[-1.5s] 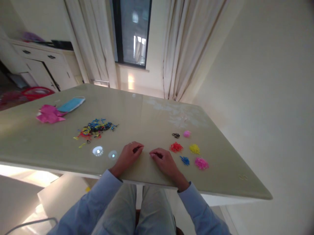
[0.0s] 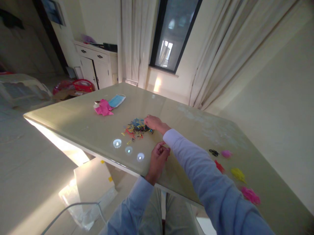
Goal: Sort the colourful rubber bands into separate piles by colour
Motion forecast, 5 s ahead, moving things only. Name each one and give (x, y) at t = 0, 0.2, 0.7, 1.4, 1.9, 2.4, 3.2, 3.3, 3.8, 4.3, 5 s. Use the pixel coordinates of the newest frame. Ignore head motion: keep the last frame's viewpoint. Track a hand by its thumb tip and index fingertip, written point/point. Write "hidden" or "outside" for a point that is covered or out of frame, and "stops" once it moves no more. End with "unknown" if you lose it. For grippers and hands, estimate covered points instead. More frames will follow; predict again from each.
yellow rubber band: hidden hidden (148, 123) (176, 133) (214, 152) (232, 162) hidden hidden hidden hidden hidden
right hand: (147, 123)/(146, 125) (147, 122)/(146, 124) (150, 122)/(148, 123) (177, 137)/(175, 137) (216, 156)/(212, 155) (232, 167)/(230, 166) (249, 176)/(245, 176) (247, 175)/(243, 174) (247, 174)/(243, 173) (246, 174)/(243, 173) (206, 175)/(202, 175)

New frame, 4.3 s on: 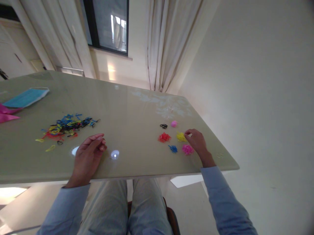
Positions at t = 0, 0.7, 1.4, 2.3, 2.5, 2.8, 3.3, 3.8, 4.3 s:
yellow rubber band: hidden hidden hidden hidden (81, 117) (116, 125) (158, 126) (182, 129) (183, 133)
left hand: (104, 139)/(102, 135) (104, 138)/(104, 136) (64, 126)/(68, 124) (66, 118)/(69, 120) (80, 118)/(80, 122) (116, 128)/(116, 129) (159, 125)/(156, 132) (179, 129)/(178, 133) (180, 132)/(178, 136)
right hand: (186, 135)/(185, 135) (148, 149)/(146, 150) (139, 156)/(138, 158) (140, 155)/(139, 158) (140, 155)/(138, 158) (139, 156)/(138, 157) (138, 156)/(135, 157) (135, 156)/(131, 153) (135, 156)/(131, 152)

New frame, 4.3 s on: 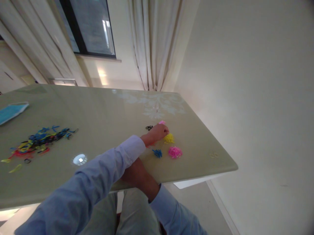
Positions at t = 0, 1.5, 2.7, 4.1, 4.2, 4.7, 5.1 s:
yellow rubber band: hidden hidden (68, 131) (142, 131) (156, 130) (171, 134) hidden
left hand: (166, 133)/(164, 137) (76, 160)/(84, 158) (76, 158)/(83, 157) (70, 158)/(75, 156) (71, 158)/(75, 156) stops
right hand: (113, 166)/(109, 162) (71, 138)/(70, 137) (70, 129)/(69, 132) (143, 132)/(145, 134) (157, 130)/(158, 133) (173, 133)/(172, 135) (166, 137)/(163, 136)

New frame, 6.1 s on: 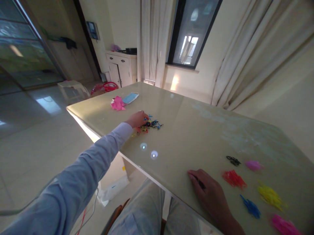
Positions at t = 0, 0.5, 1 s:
left hand: (146, 121)/(148, 120) (147, 120)/(147, 121) (165, 126)/(164, 127)

